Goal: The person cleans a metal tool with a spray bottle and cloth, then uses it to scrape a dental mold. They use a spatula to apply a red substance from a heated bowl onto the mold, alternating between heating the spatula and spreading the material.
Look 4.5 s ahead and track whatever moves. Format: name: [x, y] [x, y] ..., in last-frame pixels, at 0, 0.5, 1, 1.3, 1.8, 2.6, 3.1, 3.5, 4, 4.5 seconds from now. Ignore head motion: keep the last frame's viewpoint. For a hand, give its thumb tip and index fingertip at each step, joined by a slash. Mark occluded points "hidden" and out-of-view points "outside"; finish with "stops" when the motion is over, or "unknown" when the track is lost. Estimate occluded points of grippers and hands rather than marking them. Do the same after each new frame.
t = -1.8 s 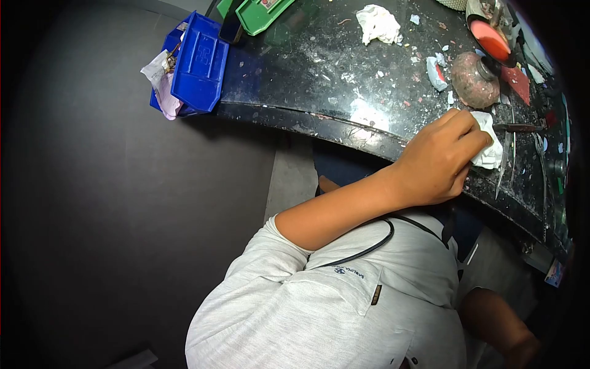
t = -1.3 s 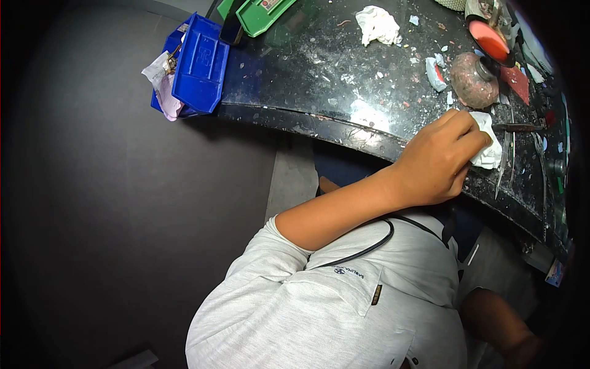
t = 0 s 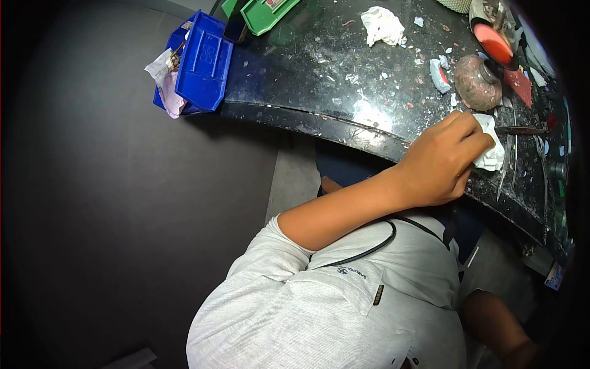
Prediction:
white wiping cloth: [490, 145] [491, 145] [491, 144] [491, 145] [476, 134] [478, 149] [478, 167] [391, 87] [391, 83] [391, 78]
thin metal carving tool: hidden hidden hidden hidden [551, 244] [549, 254] [539, 256] [551, 253] [554, 228] [531, 173]

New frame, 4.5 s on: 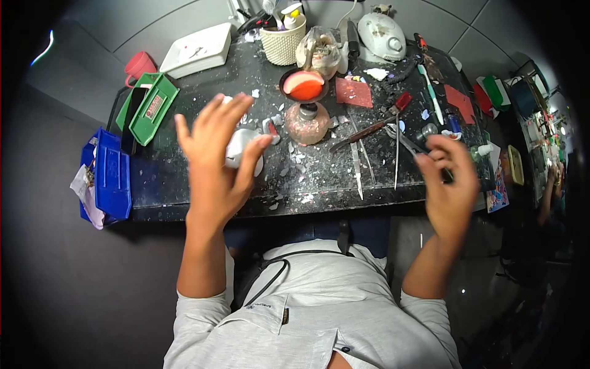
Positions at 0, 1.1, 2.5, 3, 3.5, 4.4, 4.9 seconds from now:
wooden-handled wax spatula: [363, 134] [363, 134] [395, 81] [399, 75] [379, 101] [382, 96] [384, 102]
small white dental mold with pink wax: [270, 130] [270, 130] [262, 115] [239, 111] [254, 181] [268, 119] [271, 124]

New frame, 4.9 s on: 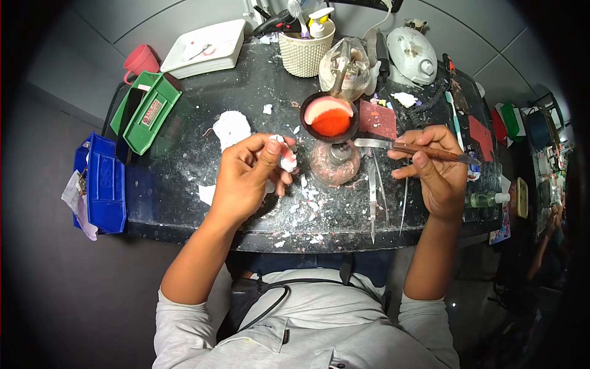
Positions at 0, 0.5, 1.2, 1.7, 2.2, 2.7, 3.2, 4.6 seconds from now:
wooden-handled wax spatula: [419, 150] [415, 155] [424, 134] [427, 146] [418, 158] [403, 170] [402, 169] [422, 128]
small white dental mold with pink wax: [285, 155] [299, 163] [307, 170] [307, 171] [314, 177] [319, 182] [320, 181] [295, 160]
left hand: [275, 139]/[291, 144] [305, 180]/[305, 139] [310, 199]/[314, 148] [309, 198]/[314, 148] [312, 202]/[316, 152] [313, 202]/[317, 156] [315, 203]/[319, 159] [271, 140]/[305, 184]
right hand: [416, 151]/[418, 138] [415, 155]/[417, 141] [428, 145]/[438, 130] [432, 152]/[440, 137] [419, 159]/[428, 141] [396, 176]/[408, 153] [391, 173]/[406, 149] [420, 140]/[429, 128]

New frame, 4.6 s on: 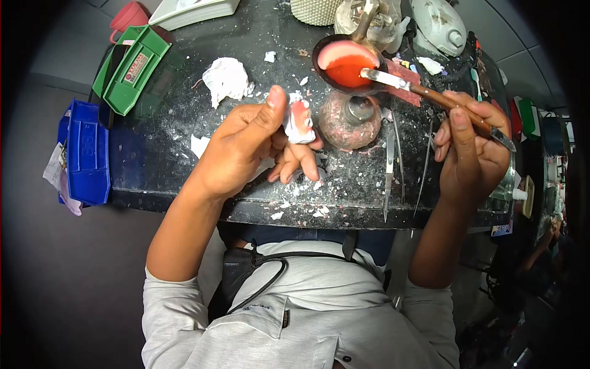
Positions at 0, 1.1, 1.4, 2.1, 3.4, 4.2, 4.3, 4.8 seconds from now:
wooden-handled wax spatula: [442, 101] [400, 137] [395, 145] [402, 148] [441, 112] [440, 105] [448, 113] [404, 143]
small white dental mold with pink wax: [299, 119] [308, 144] [309, 144] [309, 140] [306, 135] [307, 136] [306, 136] [308, 141]
left hand: [272, 87]/[314, 146] [304, 100]/[300, 176] [305, 105]/[296, 176] [302, 103]/[305, 173] [293, 97]/[309, 168] [294, 97]/[310, 167] [293, 97]/[310, 168] [293, 100]/[309, 173]
right hand: [459, 112]/[470, 101] [414, 149]/[435, 124] [409, 157]/[432, 131] [417, 161]/[440, 132] [466, 122]/[471, 105] [460, 124]/[474, 105] [469, 130]/[481, 111] [427, 155]/[447, 127]

